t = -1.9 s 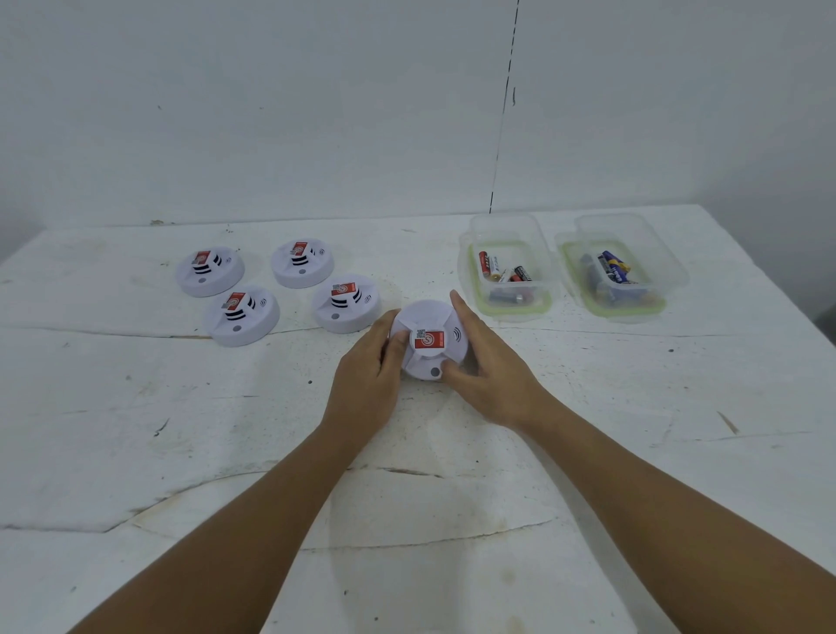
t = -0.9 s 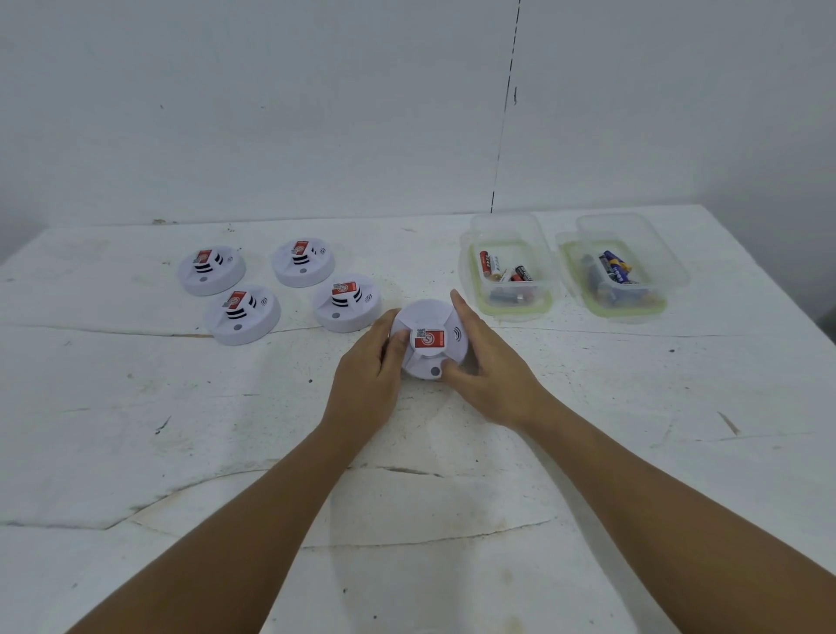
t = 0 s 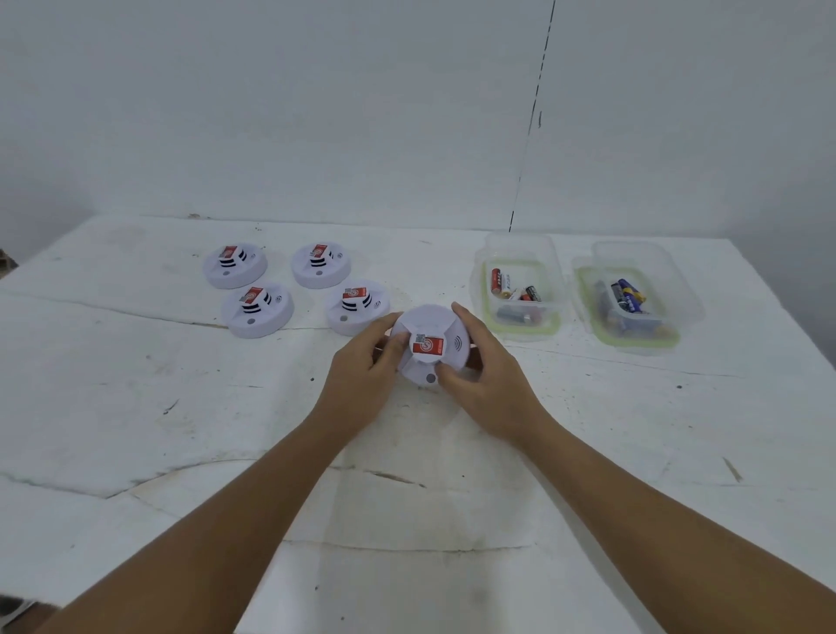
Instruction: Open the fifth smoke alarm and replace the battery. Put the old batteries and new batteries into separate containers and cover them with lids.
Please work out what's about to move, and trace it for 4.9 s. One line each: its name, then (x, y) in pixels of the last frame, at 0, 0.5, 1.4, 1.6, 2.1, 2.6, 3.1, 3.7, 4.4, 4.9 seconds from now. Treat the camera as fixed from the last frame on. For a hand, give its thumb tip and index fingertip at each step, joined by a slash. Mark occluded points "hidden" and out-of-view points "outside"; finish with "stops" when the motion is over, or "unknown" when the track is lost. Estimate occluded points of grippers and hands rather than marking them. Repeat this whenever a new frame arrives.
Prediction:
white round smoke alarm: (430, 344) (403, 252) (416, 266) stops
clear container with red and white batteries: (520, 281) (520, 281) (520, 281) (520, 281) (520, 281) (512, 305) (485, 344) (395, 350) (348, 374) (348, 383)
translucent green-rimmed lid: (520, 302) (520, 302) (520, 302) (520, 302) (520, 302) (503, 363) (493, 367) (512, 353) (512, 353) (477, 292)
left hand: (400, 331)/(410, 315) (376, 237)/(380, 238) (401, 256)/(395, 263) (399, 242)/(392, 236) (467, 300)/(459, 312) (478, 307)/(478, 336) (430, 332)/(435, 349) (330, 331)/(328, 355) (297, 336)/(255, 361) (387, 282)/(358, 315)
right hand: (440, 366)/(457, 308) (415, 261)/(433, 228) (430, 273)/(429, 272) (435, 272)/(434, 243) (534, 280)/(534, 295) (496, 319)/(504, 350) (549, 325)/(543, 330) (480, 324)/(470, 353) (414, 379)/(429, 360) (478, 299)/(490, 313)

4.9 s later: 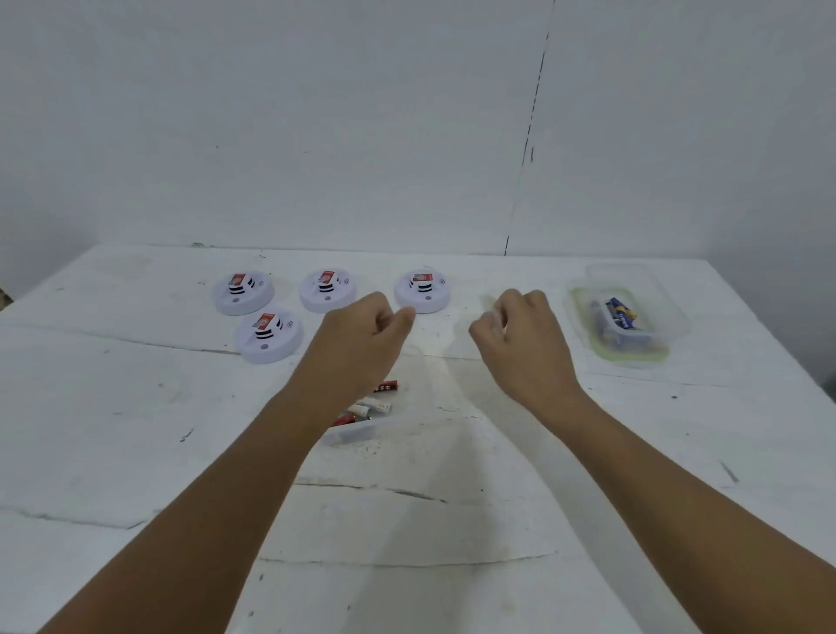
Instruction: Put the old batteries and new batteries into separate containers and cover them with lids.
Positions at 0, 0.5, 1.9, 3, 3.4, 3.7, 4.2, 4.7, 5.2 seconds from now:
clear container with red and white batteries: (379, 405) (379, 405) (379, 405) (355, 400) (357, 403) (359, 402) (426, 414) (470, 383) (475, 370)
translucent green-rimmed lid: (489, 314) (496, 304) (360, 388) (357, 386) (358, 389) (360, 388) (428, 402) (468, 375) (473, 361)
left hand: (406, 306)/(380, 338) (432, 290)/(413, 302) (297, 366)/(289, 380) (297, 389)/(294, 398) (299, 387)/(297, 398) (314, 389)/(295, 401) (389, 377)/(384, 361) (447, 363)/(409, 353) (442, 362)/(419, 331)
right hand: (488, 320)/(499, 332) (550, 268)/(575, 288) (413, 361)/(419, 364) (418, 361)/(395, 381) (423, 366)/(413, 398) (401, 352)/(408, 318) (434, 356)/(425, 362) (497, 342)/(503, 323) (506, 342)/(495, 372)

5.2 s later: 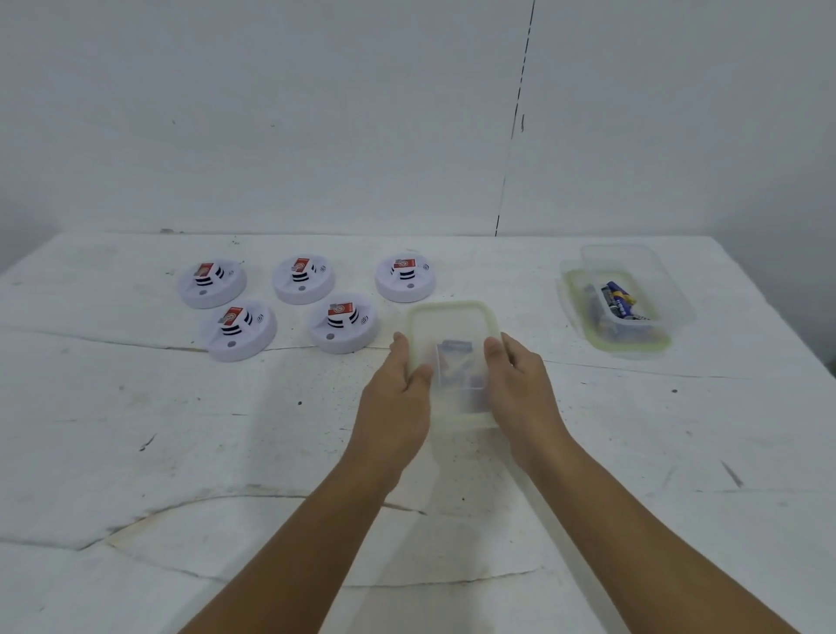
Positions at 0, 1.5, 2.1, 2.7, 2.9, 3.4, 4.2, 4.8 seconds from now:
clear container with red and white batteries: (456, 369) (491, 334) (512, 285) stops
translucent green-rimmed lid: (455, 358) (493, 322) (512, 273) stops
clear container with blue and black batteries: (632, 293) (632, 293) (632, 293) (632, 293) (632, 293) (643, 311) (488, 384) (458, 377)
translucent green-rimmed lid: (618, 314) (618, 314) (618, 314) (618, 314) (618, 314) (628, 336) (497, 421) (495, 419)
left hand: (420, 360)/(397, 325) (473, 318)/(451, 308) (497, 268)/(469, 265) (502, 268)/(470, 250) (538, 282)/(524, 275) (587, 359)/(582, 379) (440, 361)/(434, 379) (390, 356)/(379, 374)
right hand: (491, 337)/(480, 368) (530, 313)/(534, 304) (549, 265)/(558, 260) (563, 292)/(573, 275) (636, 299)/(633, 289) (633, 334)/(622, 348) (523, 346)/(523, 327) (528, 340)/(522, 338)

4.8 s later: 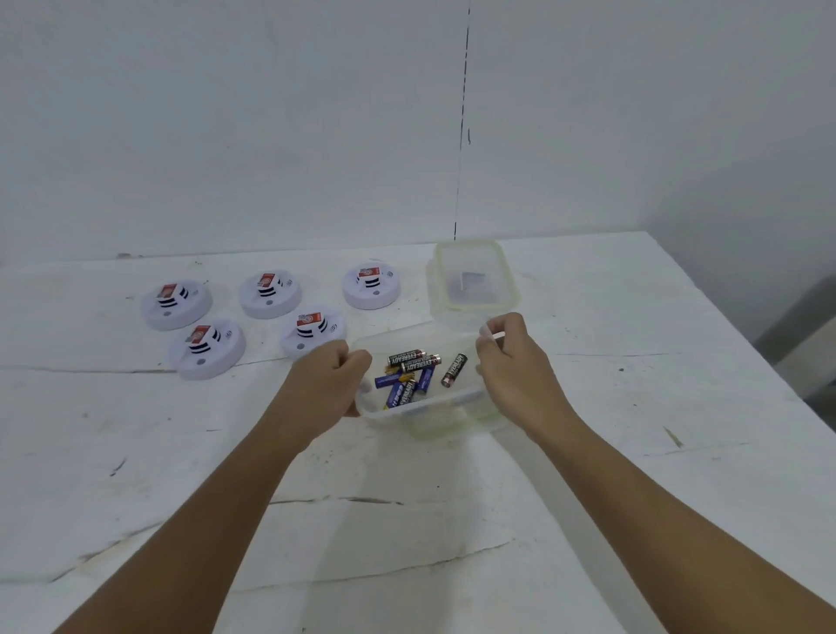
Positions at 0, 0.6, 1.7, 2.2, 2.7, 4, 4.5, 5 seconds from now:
clear container with blue and black batteries: (425, 371) (302, 415) (321, 434) (321, 434) (321, 434) (292, 423) stops
translucent green-rimmed lid: (457, 409) (457, 409) (430, 382) (422, 320) (316, 381) (277, 412) stops
left hand: (360, 358)/(350, 376) (237, 404)/(226, 424) (353, 349)/(345, 369) (387, 316)/(385, 323) (282, 338)/(267, 347) (236, 395)/(228, 421) (230, 394)/(231, 419) (228, 393)/(228, 421)
right hand: (487, 332)/(481, 331) (380, 362)/(377, 383) (414, 395)/(432, 392) (478, 274)/(490, 284) (399, 359)/(401, 343) (363, 366)/(349, 396) (375, 368)/(353, 399) (362, 363)/(372, 412)

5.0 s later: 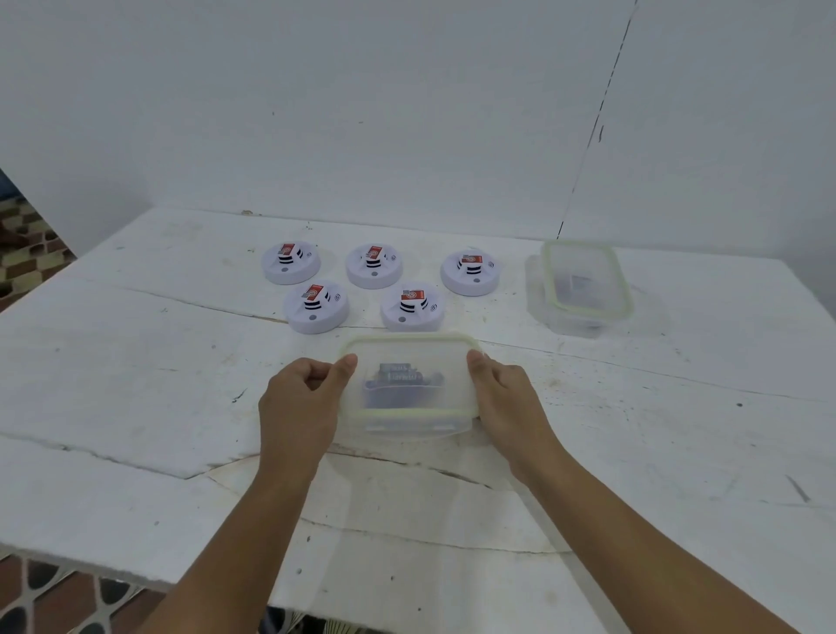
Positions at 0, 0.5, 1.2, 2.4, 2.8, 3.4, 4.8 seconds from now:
clear container with blue and black batteries: (410, 390) (410, 389) (439, 403) (451, 393) (454, 395) (507, 403) (710, 301)
translucent green-rimmed lid: (410, 376) (411, 378) (442, 392) (450, 387) (452, 387) (504, 396) (703, 295)
left hand: (346, 349)/(339, 375) (347, 350)/(342, 377) (399, 348)/(390, 328) (404, 395)/(418, 368) (407, 394)/(418, 373) (486, 386)/(469, 374) (710, 331)/(673, 329)
right hand: (472, 345)/(468, 395) (464, 362)/(489, 416) (463, 359)/(471, 375) (482, 370)/(458, 358) (484, 369)/(461, 386) (535, 379)/(528, 374) (750, 300)/(725, 312)

